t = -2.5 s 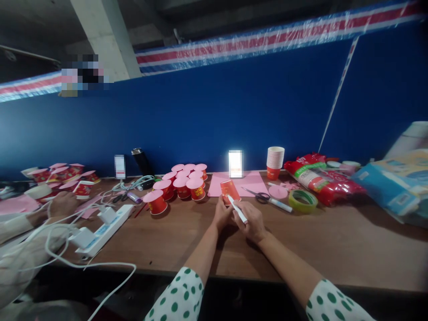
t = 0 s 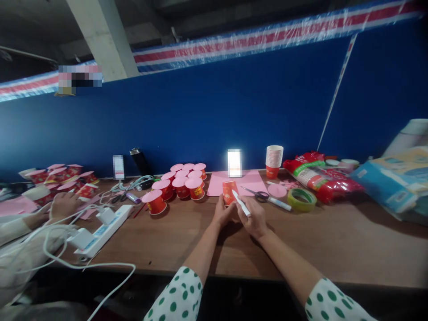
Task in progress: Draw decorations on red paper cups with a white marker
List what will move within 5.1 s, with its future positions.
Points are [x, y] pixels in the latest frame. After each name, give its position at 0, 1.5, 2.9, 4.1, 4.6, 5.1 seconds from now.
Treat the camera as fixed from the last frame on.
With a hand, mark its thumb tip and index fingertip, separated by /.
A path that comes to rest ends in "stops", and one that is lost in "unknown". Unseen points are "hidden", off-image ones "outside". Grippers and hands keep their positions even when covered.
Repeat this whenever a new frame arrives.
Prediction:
red paper cup: [229, 193] [230, 193] [228, 190] [209, 189] [210, 190] [223, 201]
left hand: [237, 202]/[231, 195] [237, 202]/[230, 195] [229, 196]/[224, 193] [207, 195]/[218, 193] [207, 194]/[219, 194] [222, 211]/[223, 204]

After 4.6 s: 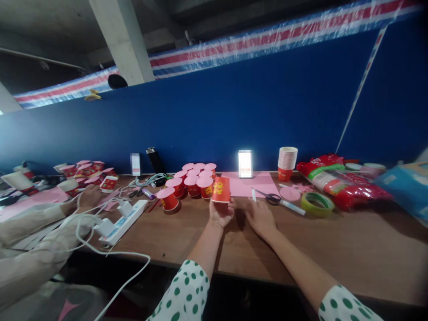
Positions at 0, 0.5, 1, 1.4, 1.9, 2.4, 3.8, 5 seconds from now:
red paper cup: [221, 190] [235, 201] [208, 209] [210, 207] [224, 204] stops
thin white marker: [253, 196] [255, 200] [253, 206] stops
white glue stick: [292, 207] [292, 207] [292, 207] [292, 207] [292, 207] [292, 207] [252, 225] [253, 220]
left hand: [219, 194]/[230, 194] [233, 210]/[234, 204] [210, 220]/[203, 211] [211, 217]/[205, 212] [224, 215]/[220, 204] [226, 214]/[218, 196] [256, 228]/[259, 217] [254, 226]/[252, 222]
right hand: [248, 211]/[249, 198] [248, 213]/[249, 201] [248, 212]/[249, 201] [247, 213]/[248, 203] [247, 213]/[248, 202] [256, 204]/[257, 194] [259, 218]/[252, 215] [266, 210]/[261, 219]

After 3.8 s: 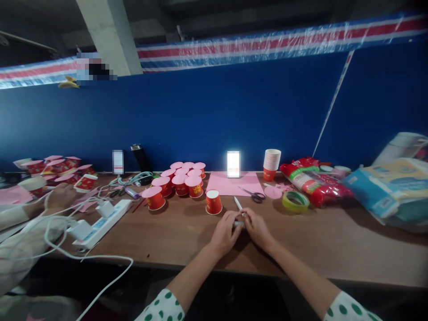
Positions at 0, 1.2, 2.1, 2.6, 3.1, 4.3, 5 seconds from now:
white glue stick: [238, 223] [239, 217] hidden hidden hidden [252, 200] [250, 192]
left hand: [241, 225]/[244, 214] [239, 223]/[238, 220] [239, 224]/[239, 220] [239, 225]/[238, 221] [241, 226]/[239, 221] [238, 214]/[238, 203] [241, 198]/[241, 193]
right hand: [244, 216]/[238, 213] [250, 208]/[246, 217] [238, 217]/[240, 227] [238, 217]/[239, 227] [241, 215]/[241, 227] [258, 195]/[256, 201] [244, 192]/[245, 193]

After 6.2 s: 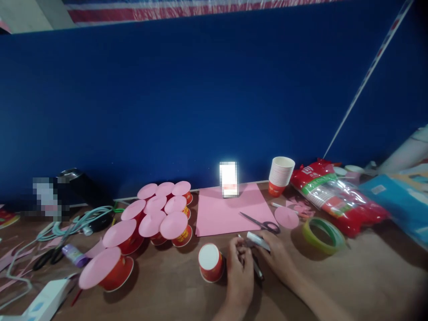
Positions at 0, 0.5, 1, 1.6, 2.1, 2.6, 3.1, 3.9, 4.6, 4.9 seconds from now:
red paper cup: [211, 262] [211, 262] [211, 262] [211, 262] [211, 262] [212, 260] [226, 235] [236, 250] stops
white glue stick: [258, 242] [257, 242] [260, 236] [274, 233] [283, 239] [258, 236] [255, 223] [258, 225] [259, 227] [261, 228]
left hand: [247, 249]/[244, 242] [248, 249]/[244, 239] [252, 252]/[252, 242] [250, 252]/[249, 244] [266, 284]/[270, 271] [220, 269]/[202, 248] [220, 233]/[223, 225] [239, 250]/[234, 229] [241, 251]/[233, 232] [242, 252]/[232, 230]
right hand: [259, 243]/[252, 237] [260, 245]/[252, 239] [259, 239]/[255, 232] [272, 237]/[269, 231] [292, 244]/[283, 236] [256, 242]/[255, 231] [253, 224]/[254, 222] [259, 223]/[257, 225] [262, 221]/[259, 223] [262, 224]/[260, 226]

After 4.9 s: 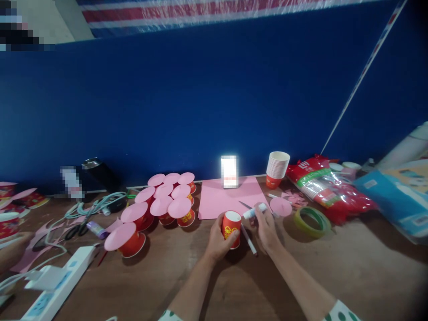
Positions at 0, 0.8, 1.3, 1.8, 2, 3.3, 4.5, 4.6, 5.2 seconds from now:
white glue stick: [254, 211] [252, 213] [251, 214] [250, 211] [251, 212] [252, 213] [252, 216] [250, 219] [255, 216]
left hand: [237, 231]/[230, 214] [236, 230]/[228, 212] [236, 228]/[229, 212] [230, 224]/[229, 213] [230, 224]/[230, 213] [230, 224]/[229, 213] [231, 225]/[230, 214] [230, 223]/[229, 213] [225, 221]/[226, 212]
right hand: [255, 207]/[254, 211] [251, 213]/[253, 211] [251, 213]/[253, 211] [250, 212]/[252, 211] [251, 212]/[252, 211] [253, 212]/[253, 212] [253, 213]/[254, 215] [250, 216]/[251, 218] [256, 214]/[255, 213]

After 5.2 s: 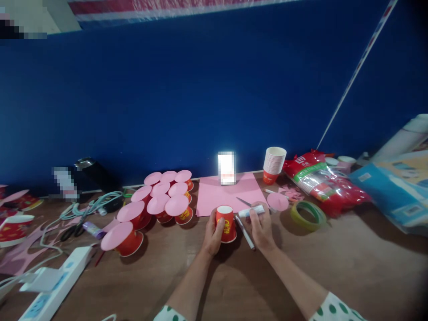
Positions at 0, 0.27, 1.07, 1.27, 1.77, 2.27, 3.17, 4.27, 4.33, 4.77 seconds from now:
white glue stick: [251, 211] [244, 217] [248, 212] [249, 209] [244, 218] [245, 220] [247, 214] [249, 210] stops
right hand: [252, 209]/[252, 209] [243, 215]/[245, 215] [247, 212]/[248, 210] [248, 212]/[249, 207] [243, 223]/[241, 215] [244, 225]/[241, 218] [245, 216]/[246, 212] [248, 209]/[248, 212] stops

